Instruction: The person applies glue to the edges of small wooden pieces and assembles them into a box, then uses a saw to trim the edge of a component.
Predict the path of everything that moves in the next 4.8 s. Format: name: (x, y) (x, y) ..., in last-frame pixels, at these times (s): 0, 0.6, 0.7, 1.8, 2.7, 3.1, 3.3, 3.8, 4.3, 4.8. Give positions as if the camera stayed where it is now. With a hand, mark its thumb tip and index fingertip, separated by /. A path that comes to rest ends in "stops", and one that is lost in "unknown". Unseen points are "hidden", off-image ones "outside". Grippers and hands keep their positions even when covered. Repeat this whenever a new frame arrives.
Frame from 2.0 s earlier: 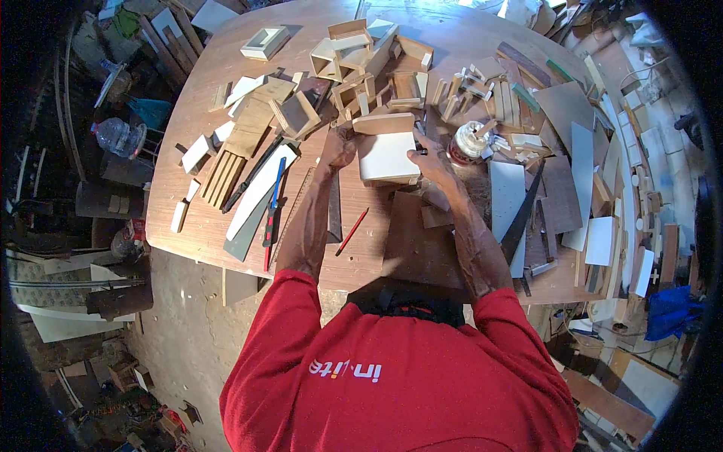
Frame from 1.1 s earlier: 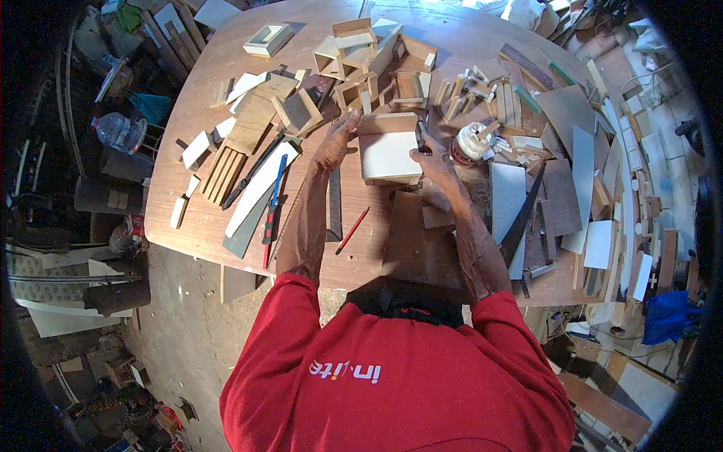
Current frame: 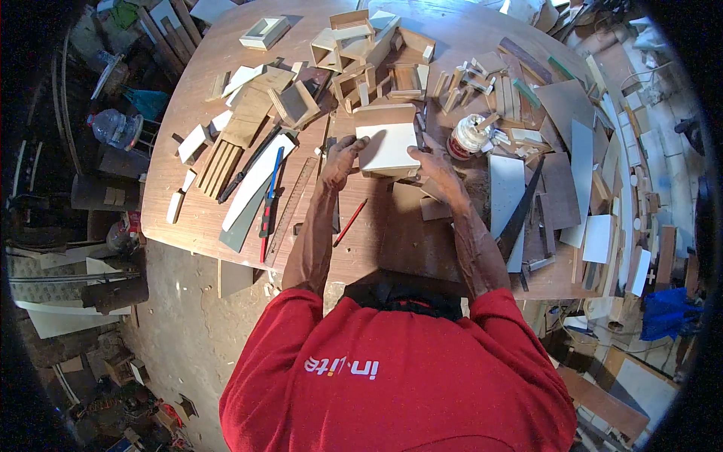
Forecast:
left hand: (361, 139)/(359, 138) (351, 148)/(345, 136) (341, 154)/(331, 142) (403, 200)/(403, 186) (484, 260)/(463, 214) (501, 264)/(472, 213) (504, 267)/(474, 219) (516, 268)/(495, 225) (512, 237)/(478, 197) (481, 209)/(483, 204)
right hand: (409, 150)/(419, 140) (406, 150)/(417, 134) (413, 150)/(426, 136) (437, 209)/(435, 200) (488, 210)/(471, 221) (505, 215)/(484, 229) (511, 223)/(489, 228) (498, 235)/(483, 231) (484, 237)/(487, 217) (515, 226)/(495, 212)

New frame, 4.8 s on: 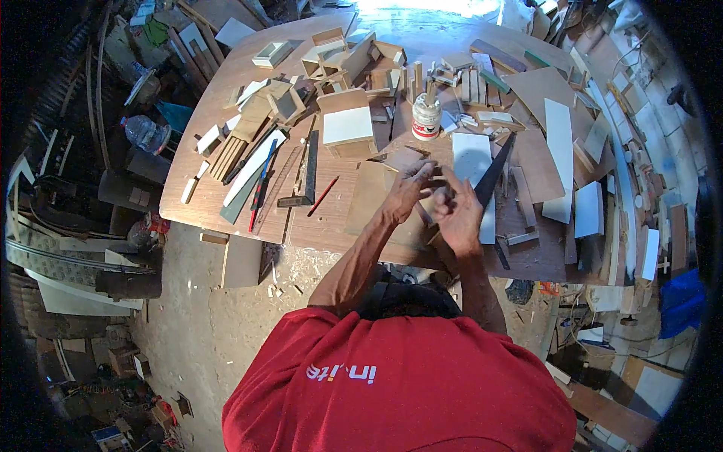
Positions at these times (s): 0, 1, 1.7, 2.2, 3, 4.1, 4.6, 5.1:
left hand: (429, 165)/(437, 166) (409, 166)/(422, 178) (378, 152)/(384, 165) (366, 133)/(367, 156) (363, 145)/(368, 148) (379, 134)/(366, 125) (364, 140)/(346, 126) (378, 161)/(370, 148)
right hand: (467, 180)/(447, 170) (450, 191)/(428, 189) (418, 175)/(397, 183) (395, 167)/(378, 173) (389, 156)/(367, 153) (375, 180)/(381, 153) (379, 179)/(373, 139) (393, 178)/(397, 171)

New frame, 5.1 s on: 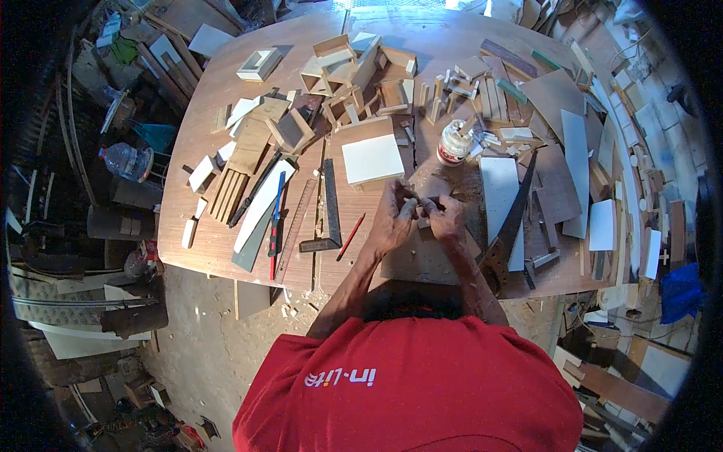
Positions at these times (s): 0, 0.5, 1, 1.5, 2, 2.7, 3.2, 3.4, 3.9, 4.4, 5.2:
miniature wooden bench with white seat: (334, 54) (334, 54) (334, 54) (334, 54) (334, 54) (334, 54) (347, 54) (349, 53) (329, 47) (353, 89) (410, 239)
left hand: (415, 204)/(405, 188) (346, 207)/(342, 203) (315, 154)/(302, 145) (318, 161)/(305, 151) (357, 161)/(352, 150) (321, 88)/(308, 82) (328, 80)/(310, 66) (330, 79)/(316, 59) (321, 69)/(314, 57) (342, 119)/(333, 96) (393, 261)/(382, 240)
right hand: (421, 210)/(423, 200) (428, 196)/(425, 199) (443, 205)/(444, 209) (487, 220)/(484, 221) (456, 248)/(474, 227) (404, 128)/(408, 116) (366, 67)/(371, 55) (366, 67)/(369, 55) (360, 62)/(356, 51) (402, 119)/(398, 98) (491, 248)/(494, 233)

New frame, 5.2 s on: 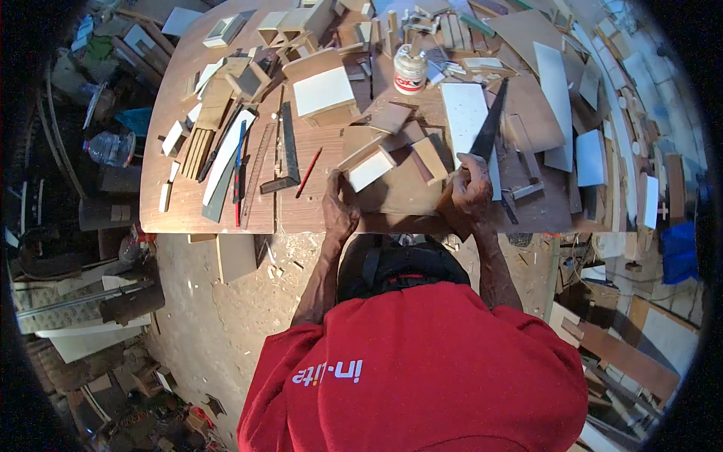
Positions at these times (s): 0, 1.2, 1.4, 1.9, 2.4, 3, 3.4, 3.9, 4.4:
miniature wooden bench with white seat: (366, 165) (363, 167) (359, 172) (343, 178) (360, 175) (371, 167) (377, 169) stops
hand saw with wooden handle: (483, 145) (534, 132) (528, 129) (535, 87) stops
white rectangular board: (467, 127) (467, 127) (467, 127) (469, 135) (524, 125) (520, 132) stops
small flat wooden panel: hidden hidden hidden hidden hidden hidden (422, 151) (405, 142) (404, 143)
left hand: (354, 194)/(340, 172) (360, 191)/(346, 174) (357, 194)/(344, 178) (346, 201)/(327, 188) (354, 200)/(340, 185) (366, 196)/(346, 176) (372, 198)/(351, 177) stops
right hand: (458, 172)/(459, 155) (522, 193)/(528, 178) (511, 189)/(521, 173) (461, 181)/(502, 151) (517, 167)/(546, 146) (469, 160)/(470, 151) (430, 151)/(425, 139) (412, 151)/(413, 131) (410, 153)/(407, 134)

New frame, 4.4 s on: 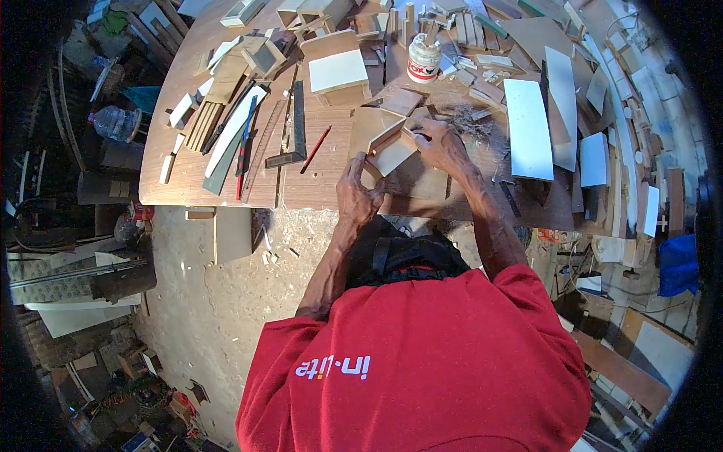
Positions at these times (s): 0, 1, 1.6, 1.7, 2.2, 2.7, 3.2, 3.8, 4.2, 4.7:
miniature wooden bench with white seat: (391, 150) (362, 140) stops
sanding block with reddish sandpaper: (435, 144) (435, 144) (435, 144) (435, 144) (431, 157) (443, 167) (458, 144) (465, 144) (470, 167) (473, 169)
small flat wooden panel: (415, 127) (418, 160) (403, 175) (407, 178) (405, 160) (418, 139) (437, 144) (446, 150) (444, 143) (443, 144)
left hand: (382, 180)/(365, 155) (366, 169)/(338, 152) (393, 173)/(401, 173) (396, 171)/(405, 170) (409, 154)/(411, 155) (421, 127)/(425, 131) (442, 137)/(441, 139) stops
right hand: (420, 136)/(418, 119) (423, 157)/(422, 145) (417, 169)/(413, 161) (421, 166)/(421, 149) (431, 165)/(434, 149) (453, 179)/(456, 159) (459, 166)/(456, 138) (472, 172)/(477, 145) (476, 187)/(478, 165) (474, 183)/(476, 155)

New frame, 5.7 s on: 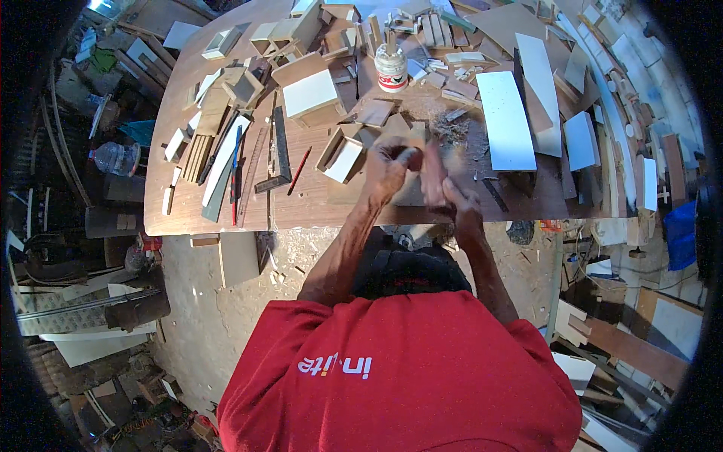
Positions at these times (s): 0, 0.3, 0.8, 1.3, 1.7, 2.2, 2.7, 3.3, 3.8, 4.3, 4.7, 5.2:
sanding block with reddish sandpaper: (433, 172) (443, 175) (442, 166) (437, 156) (443, 148) (435, 145) (442, 130) stops
small flat wooden panel: (411, 156) (411, 146) (412, 162) (419, 169) (415, 165) (412, 170) (393, 174) (411, 168) (410, 167) (413, 171) (416, 175) (406, 173)
left hand: (411, 147)/(411, 149) (409, 147)/(410, 149) (411, 156)/(412, 158) (419, 161)/(423, 169) (416, 162)/(419, 170) (416, 175)/(417, 178) (400, 182)/(393, 161) (417, 185)/(415, 159) (409, 188)/(403, 152) (412, 187)/(407, 156) (414, 184)/(412, 164) (402, 190)/(400, 158)
right hand: (449, 184)/(435, 181) (458, 185)/(445, 181) (454, 177)/(448, 164) (440, 175)/(437, 157) (444, 163)/(445, 141) (437, 160)/(441, 138) (441, 144)/(454, 127) (463, 172)/(467, 182) (476, 199)/(475, 198) (451, 178)/(449, 180) (431, 179)/(430, 185) (432, 184)/(436, 185)

